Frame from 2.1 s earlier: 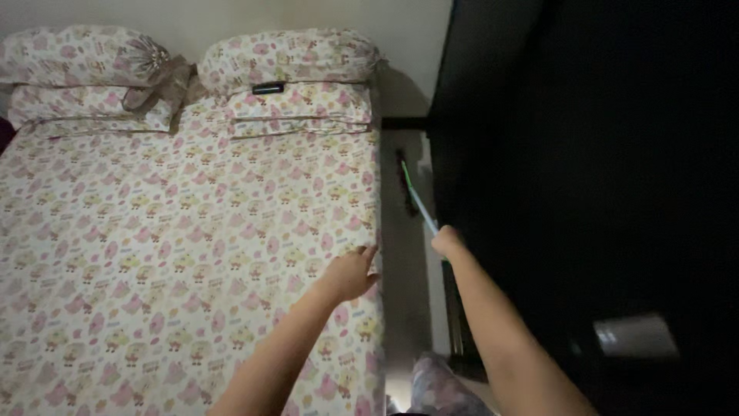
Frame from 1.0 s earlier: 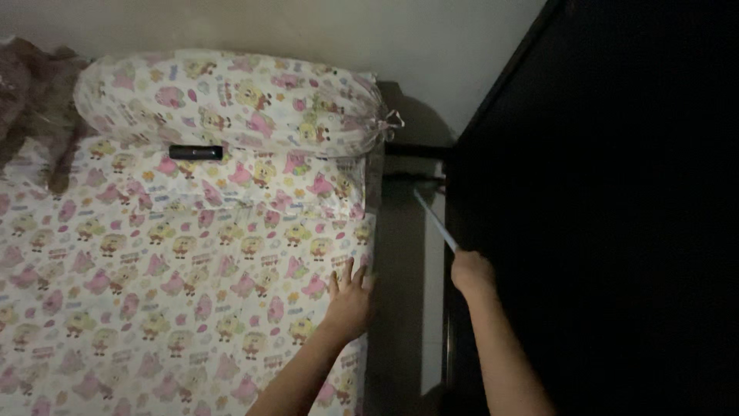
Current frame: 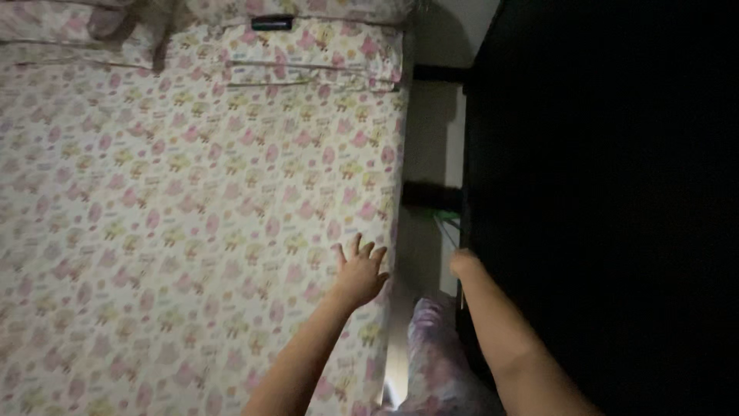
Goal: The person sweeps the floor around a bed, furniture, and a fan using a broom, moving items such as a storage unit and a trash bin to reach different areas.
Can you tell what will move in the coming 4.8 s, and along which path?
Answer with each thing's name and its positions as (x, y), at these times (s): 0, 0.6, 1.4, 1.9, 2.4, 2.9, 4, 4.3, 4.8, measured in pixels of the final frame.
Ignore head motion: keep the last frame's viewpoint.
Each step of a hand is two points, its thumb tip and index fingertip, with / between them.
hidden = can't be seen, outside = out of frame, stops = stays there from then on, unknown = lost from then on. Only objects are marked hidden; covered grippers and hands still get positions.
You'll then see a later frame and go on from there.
green broom with black bristles and pale handle: (448, 235) (457, 235) (443, 295) (481, 407) outside outside outside outside outside
left hand: (385, 277)/(381, 247) (384, 351)/(378, 316) (388, 360)/(384, 334) outside outside outside outside outside outside
right hand: (456, 267)/(458, 267) (498, 251)/(499, 253) (468, 312)/(468, 307) (519, 403)/(518, 394) outside outside outside outside outside

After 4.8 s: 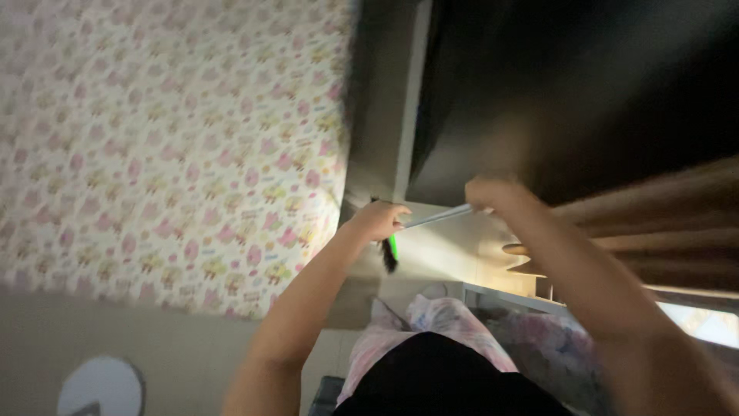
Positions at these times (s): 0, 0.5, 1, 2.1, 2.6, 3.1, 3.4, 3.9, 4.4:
green broom with black bristles and pale handle: (434, 217) (581, 234) (521, 239) (276, 365) (382, 265) (255, 366) outside (196, 353) (274, 237)
left hand: (400, 228)/(405, 213) (562, 229)/(562, 218) (535, 272)/(547, 283) (484, 327)/(513, 316) (443, 337)/(459, 341) (364, 387)/(369, 395) outside (281, 412)/outside (255, 368)/(248, 374)
right hand: (488, 205)/(490, 209) (622, 238)/(618, 240) (509, 271)/(506, 271) (239, 391)/(237, 391) (338, 281)/(335, 280) (216, 367)/(216, 366) outside (124, 341)/(133, 331) (257, 240)/(251, 241)

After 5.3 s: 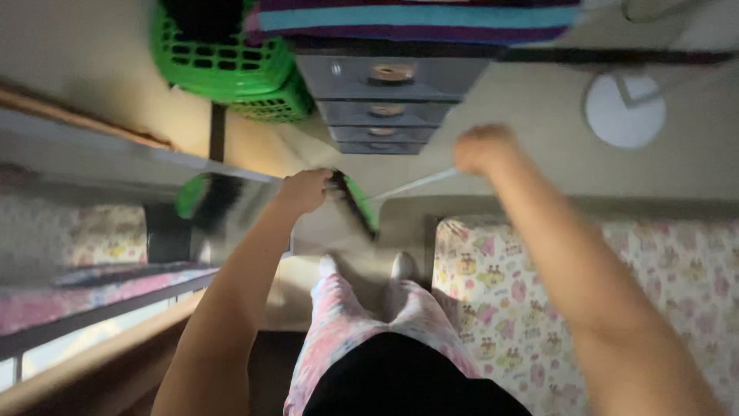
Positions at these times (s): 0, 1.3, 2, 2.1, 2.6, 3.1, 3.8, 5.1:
green broom with black bristles and pale handle: (416, 184) (202, 259) (276, 263) (285, 258) (282, 234) (250, 193) (199, 112) (260, 52)
white-framed standing mirror: (104, 225) outside (15, 262) (25, 293) outside (225, 248) stops
left hand: (323, 191)/(328, 174) (115, 305)/(114, 304) (100, 354)/(93, 361) (106, 375)/(101, 384) outside (182, 245)/(168, 242) (143, 98)/(139, 100) (191, 110)/(192, 107)
right hand: (439, 180)/(444, 176) (166, 221)/(175, 212) (229, 224)/(237, 214) (246, 223)/(252, 214) (278, 191)/(282, 184) (281, 178)/(286, 177) (226, 132)/(233, 133) (270, 57)/(277, 63)

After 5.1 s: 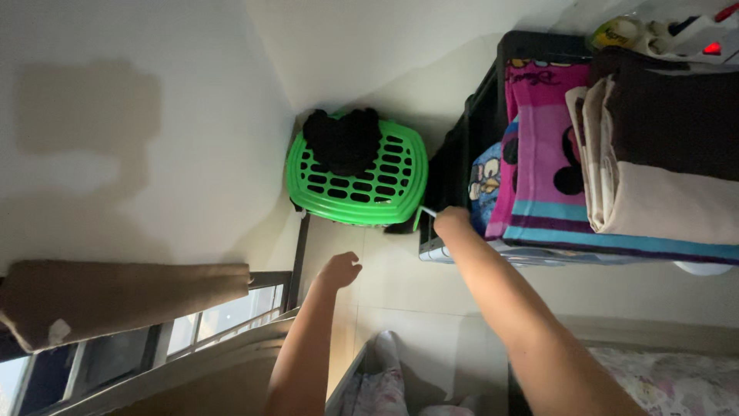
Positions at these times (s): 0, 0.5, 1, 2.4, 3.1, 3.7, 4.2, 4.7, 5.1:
green broom with black bristles and pale handle: (428, 211) (431, 208) (432, 251) (648, 402) (387, 300) (558, 354) outside (467, 409) (435, 373)
left hand: (360, 267)/(356, 260) (373, 256)/(370, 249) (368, 279)/(363, 271) (619, 370)/(606, 355) (410, 302)/(407, 287) (520, 358)/(506, 342) outside/(654, 388) outside/(551, 386) (503, 392)/(490, 367)
right hand: (442, 220)/(443, 222) (441, 232)/(443, 233) (448, 259)/(447, 257) outside (407, 314)/(406, 317) (598, 351)/(602, 351) outside outside (466, 386)/(464, 378)

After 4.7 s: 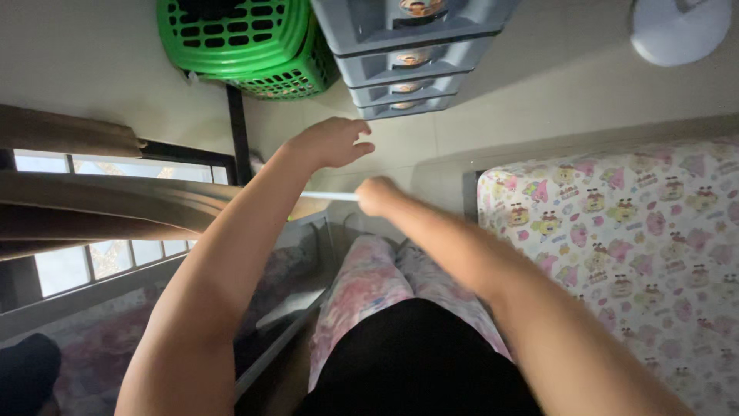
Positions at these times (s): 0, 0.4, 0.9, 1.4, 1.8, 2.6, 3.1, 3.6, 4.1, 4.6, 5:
green broom with black bristles and pale handle: (329, 195) (316, 183) (489, 129) (439, 170) (463, 175) (487, 172) (471, 184) (565, 213) (463, 151) (463, 151) (483, 153)
left hand: (369, 152)/(365, 135) (318, 150)/(315, 137) (331, 129)/(352, 113) (338, 121)/(348, 104) (354, 132)/(363, 117) (361, 127)/(382, 117) (365, 118)/(386, 108) (369, 113)/(386, 106) (442, 170)/(475, 125) (464, 172)/(462, 151) (432, 164)/(430, 146)
right hand: (365, 203)/(364, 203) (346, 187)/(348, 184) (512, 160)/(517, 157) (505, 212)/(498, 200) (499, 220)/(496, 221) (531, 214)/(533, 216) (539, 234)/(547, 234) (659, 284)/(642, 277) (503, 166)/(511, 154) (476, 160)/(482, 151) (561, 175)/(539, 158)

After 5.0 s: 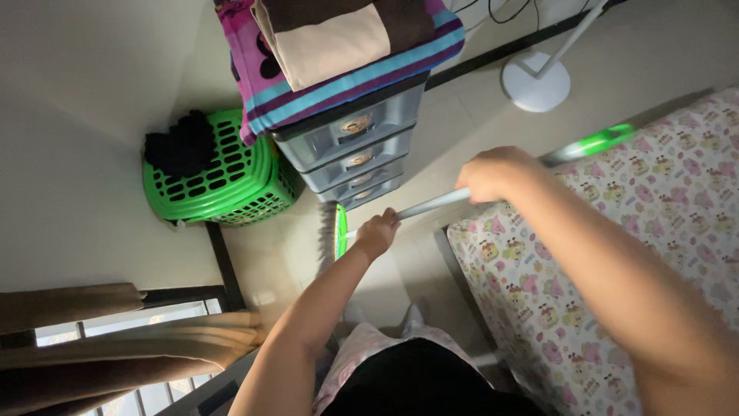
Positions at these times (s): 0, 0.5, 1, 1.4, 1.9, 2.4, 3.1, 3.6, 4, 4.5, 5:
green broom with black bristles and pale handle: (433, 203) (504, 176) (480, 194) (316, 251) (283, 245) (448, 174) (460, 172) (514, 176) (434, 386) (407, 312) (424, 288)
left hand: (402, 224)/(396, 212) (453, 211)/(447, 176) (325, 221)/(327, 222) (225, 236)/(222, 240) (243, 250)/(244, 249) (374, 205)/(380, 200) (453, 150)/(458, 152) (472, 150)/(466, 143) (438, 253)/(440, 246) (450, 266)/(452, 263) (445, 247)/(451, 250)
right hand: (482, 198)/(467, 193) (582, 178)/(569, 164) (544, 188)/(542, 186) (366, 238)/(367, 238) (319, 250)/(318, 249) (477, 184)/(480, 185) (471, 183)/(475, 183) (522, 245)/(526, 231) outside (385, 332)/(384, 334) (406, 338)/(399, 343)

